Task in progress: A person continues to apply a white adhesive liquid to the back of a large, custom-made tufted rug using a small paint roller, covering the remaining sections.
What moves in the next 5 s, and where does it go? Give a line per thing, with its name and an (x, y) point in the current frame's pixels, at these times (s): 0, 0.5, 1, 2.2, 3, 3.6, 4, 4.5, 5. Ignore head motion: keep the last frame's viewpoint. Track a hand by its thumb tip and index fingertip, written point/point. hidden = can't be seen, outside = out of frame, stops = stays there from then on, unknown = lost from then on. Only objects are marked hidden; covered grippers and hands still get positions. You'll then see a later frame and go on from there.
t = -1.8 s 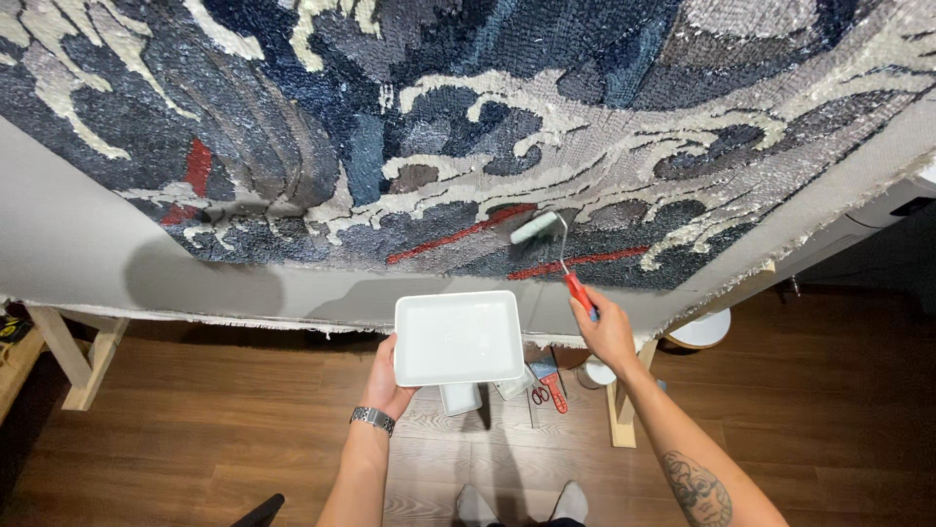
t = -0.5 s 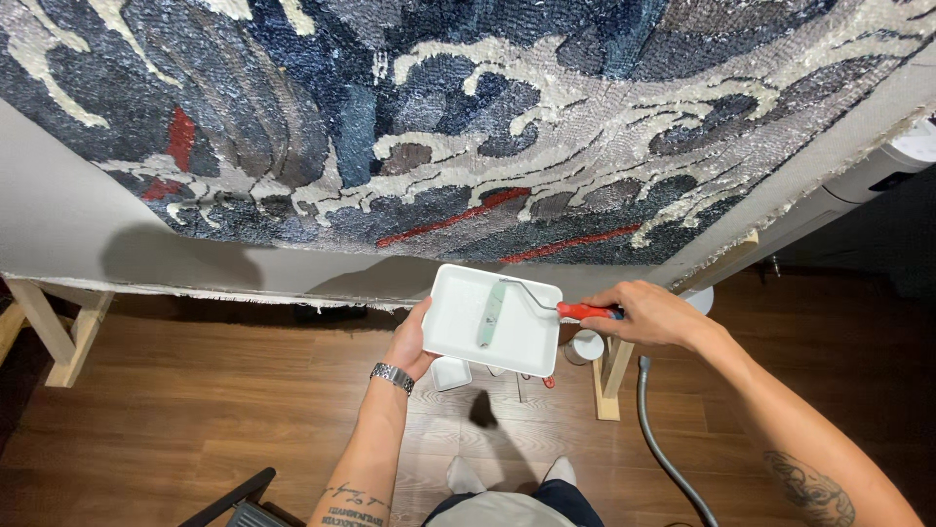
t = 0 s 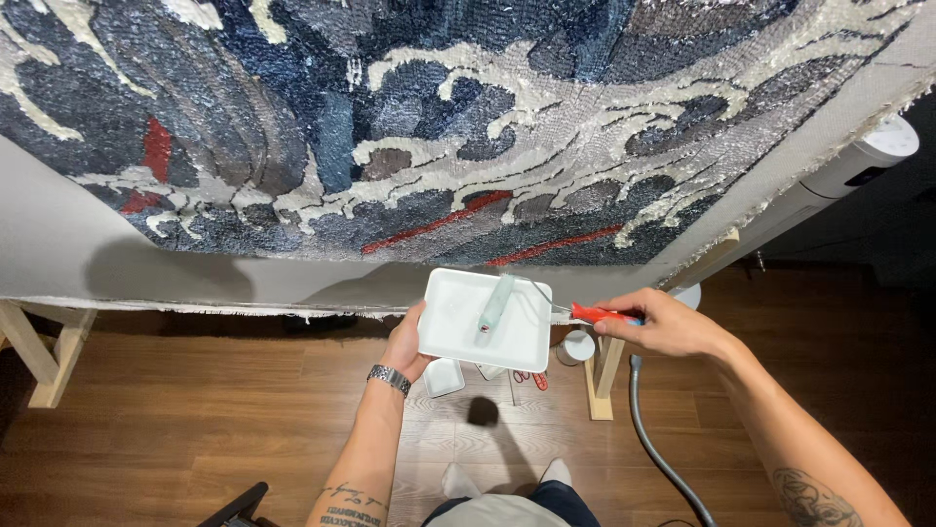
white rectangular tray: (486, 319) (477, 317) (445, 331) (452, 329) (455, 329) (437, 328) (431, 325) (423, 329) (413, 334)
small paint roller with red handle: (550, 305) (550, 256) (529, 251) (529, 236) (516, 220) (533, 214) (537, 239) (524, 239) (521, 240)
left hand: (426, 305)/(440, 312) (418, 307)/(436, 316) (385, 323)/(404, 331) (391, 324)/(410, 330) (393, 322)/(414, 327) (376, 322)/(396, 325) (371, 322)/(388, 325) (362, 327)/(382, 332) (353, 332)/(373, 333)
right hand: (596, 328)/(583, 317) (568, 304)/(568, 286) (544, 293)/(548, 274) (563, 269)/(560, 249) (547, 252)/(544, 231) (541, 258)/(540, 258) (536, 277)/(532, 289) (518, 276)/(520, 290) (511, 277)/(511, 291)

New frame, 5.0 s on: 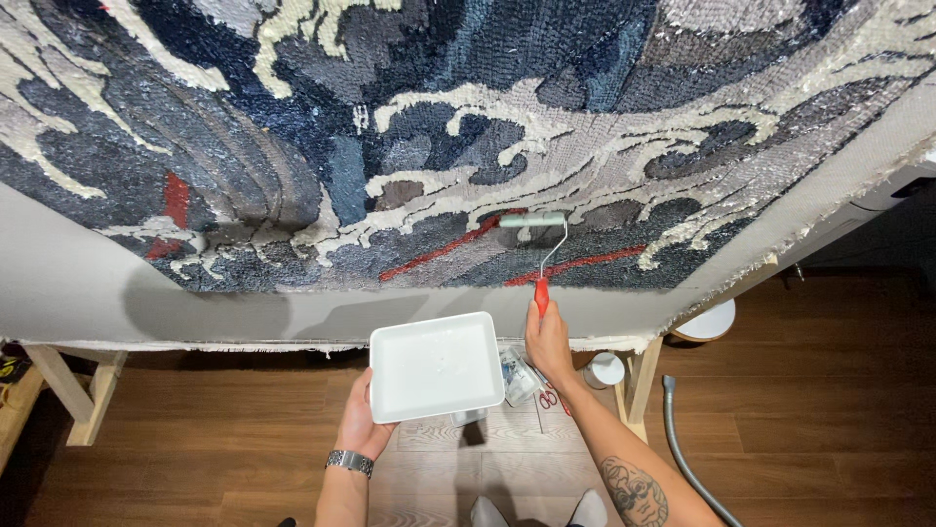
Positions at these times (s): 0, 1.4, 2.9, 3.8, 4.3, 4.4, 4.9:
white rectangular tray: (436, 367) (429, 361) (415, 363) (417, 356) (421, 358) stops
small paint roller with red handle: (543, 266) (525, 268) (529, 265) (567, 304) (564, 224) (568, 235) (582, 272)
left hand: (375, 367)/(396, 368) (367, 365)/(390, 362) (353, 368)/(374, 364) (356, 357)/(378, 353) (359, 359)/(382, 356) stops
right hand: (534, 305)/(535, 319) (522, 305)/(526, 317) (530, 304)/(536, 315) (564, 336)/(569, 350) (555, 267)/(557, 283) (560, 275)/(565, 292) (571, 307)/(566, 323)

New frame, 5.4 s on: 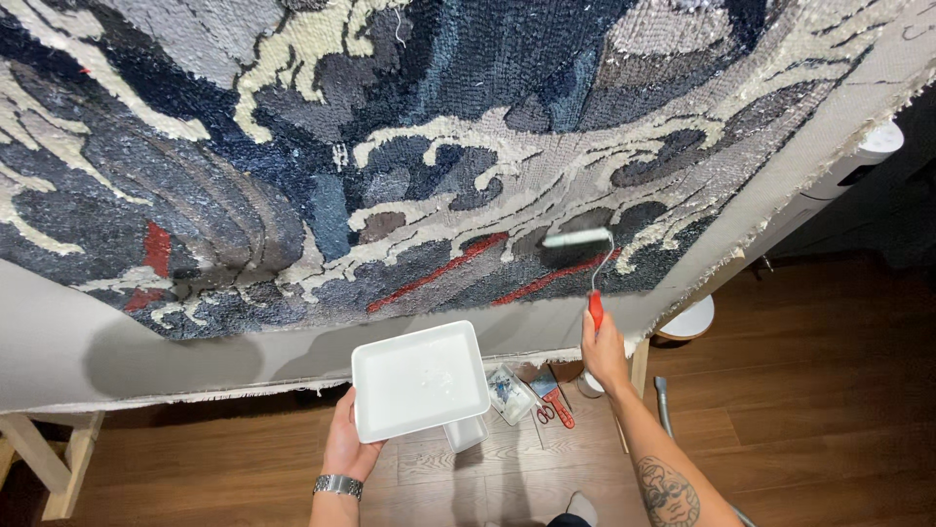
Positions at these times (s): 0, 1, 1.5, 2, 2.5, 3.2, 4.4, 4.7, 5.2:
white rectangular tray: (420, 382) (420, 381) (428, 381) (445, 367) (461, 358) (482, 344) (497, 338) (491, 342) (510, 340)
small paint roller with red handle: (594, 278) (594, 257) (568, 288) (615, 255) (628, 222) (622, 216) (635, 250) (636, 268) (671, 220)
left hand: (356, 388)/(378, 383) (358, 387)/(379, 383) (366, 383)/(386, 379) (386, 369)/(405, 364) (403, 360)/(423, 356) (423, 344)/(442, 342) (439, 329)/(456, 330) (432, 331)/(451, 334) (451, 324)/(474, 328)
right hand: (588, 312)/(588, 330) (574, 283)/(569, 308) (555, 316)/(550, 340) (601, 283)/(597, 305) (618, 261)/(619, 279) (617, 257)/(625, 272) (635, 287)/(645, 300) (626, 301)/(623, 318) (657, 255)/(656, 274)

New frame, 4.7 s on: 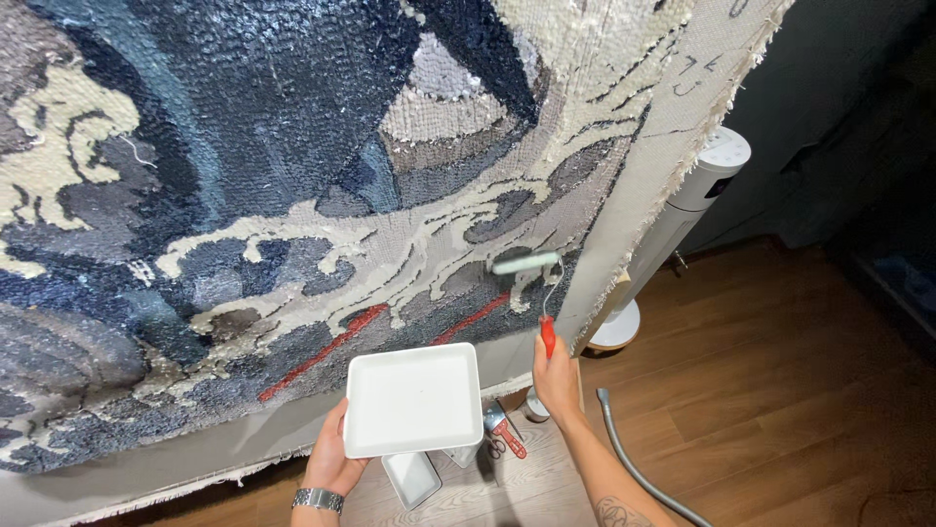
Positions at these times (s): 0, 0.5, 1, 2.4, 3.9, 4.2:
white rectangular tray: (414, 400) (433, 395) (436, 399) (412, 386) (412, 371) (412, 372)
small paint roller with red handle: (546, 303) (566, 256) (563, 234) (538, 242) (536, 241) (533, 286)
left hand: (349, 400)/(370, 399) (367, 390)/(393, 389) (371, 395)/(394, 391) (340, 385)/(371, 379) (339, 368)/(370, 366) (340, 367)/(373, 368)
right hand: (540, 339)/(541, 355) (557, 292)/(561, 310) (555, 274)/(560, 296) (549, 285)/(572, 296) (552, 292)/(578, 292) (568, 309)/(610, 336)

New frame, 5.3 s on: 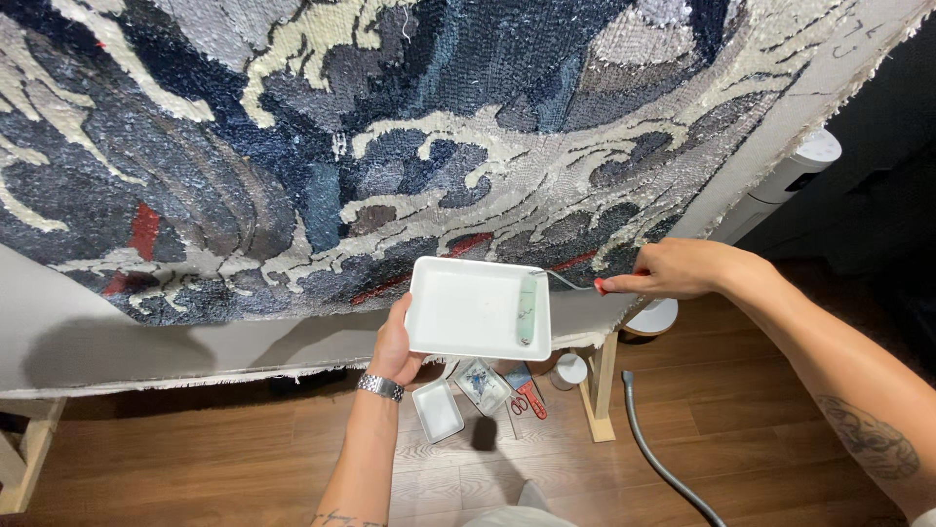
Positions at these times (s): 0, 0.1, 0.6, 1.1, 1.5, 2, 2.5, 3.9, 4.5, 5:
white rectangular tray: (478, 309) (482, 311) (497, 310) (503, 312) (484, 297) (490, 298) (500, 304) (477, 300) (486, 293) (456, 290)
small paint roller with red handle: (573, 287) (573, 288) (547, 288) (536, 290) (556, 287) (521, 290) (529, 291) (536, 314) (536, 288) (490, 220)
left hand: (410, 298)/(432, 305) (414, 298)/(435, 304) (427, 299)/(447, 304) (433, 298)/(450, 301) (415, 304)/(435, 308) (431, 311)/(442, 315) (442, 313)/(448, 314) (421, 309)/(429, 311) (422, 297)/(435, 296) (380, 298)/(399, 293)
right hand: (602, 283)/(664, 302) (601, 285)/(664, 301) (574, 285)/(632, 305) (563, 286)/(621, 307) (592, 290)/(639, 318) (555, 329)/(542, 308) (559, 327)/(547, 312) (583, 347)/(565, 331) (587, 328)/(573, 321) (540, 241)/(529, 236)

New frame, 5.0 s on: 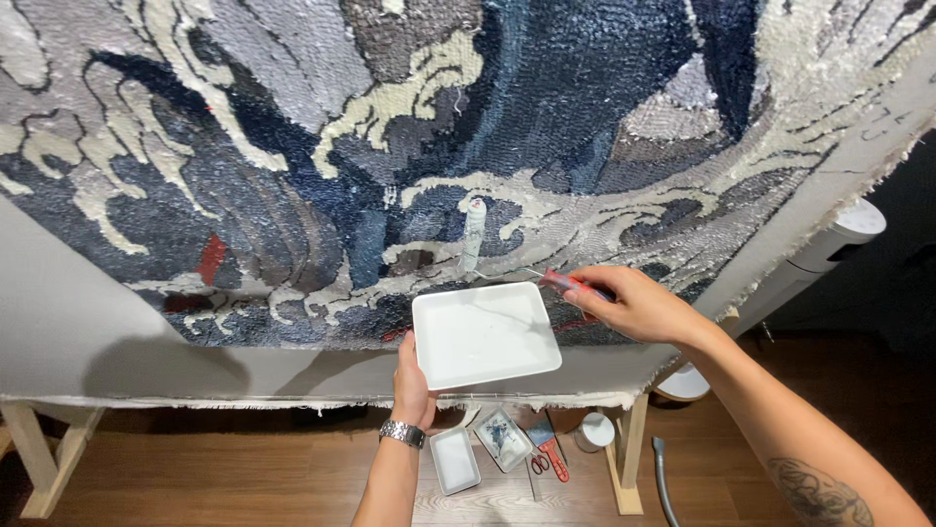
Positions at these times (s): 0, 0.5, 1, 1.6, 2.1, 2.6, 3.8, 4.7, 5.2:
white rectangular tray: (486, 335) (445, 340) (410, 343) (376, 354) (361, 362) (348, 365) (336, 359) (337, 339) (323, 333)
small paint roller with red handle: (524, 271) (424, 243) (522, 248) (437, 233) (374, 206) (407, 220) (363, 183) (425, 223) (367, 314)
left hand: (412, 336)/(430, 334) (371, 346)/(399, 345) (331, 350)/(365, 349) (296, 367)/(336, 358) (284, 372)/(320, 368) (266, 378)/(306, 370) (247, 385)/(292, 366) (246, 344)/(294, 333) (235, 346)/(271, 344)
right hand: (572, 295)/(561, 290) (464, 265)/(464, 256) (560, 282)/(561, 273) (469, 258)/(467, 266) (404, 235)/(406, 249) (436, 256)/(439, 278) (395, 222)/(396, 244) (472, 244)/(473, 247) (415, 342)/(398, 313)

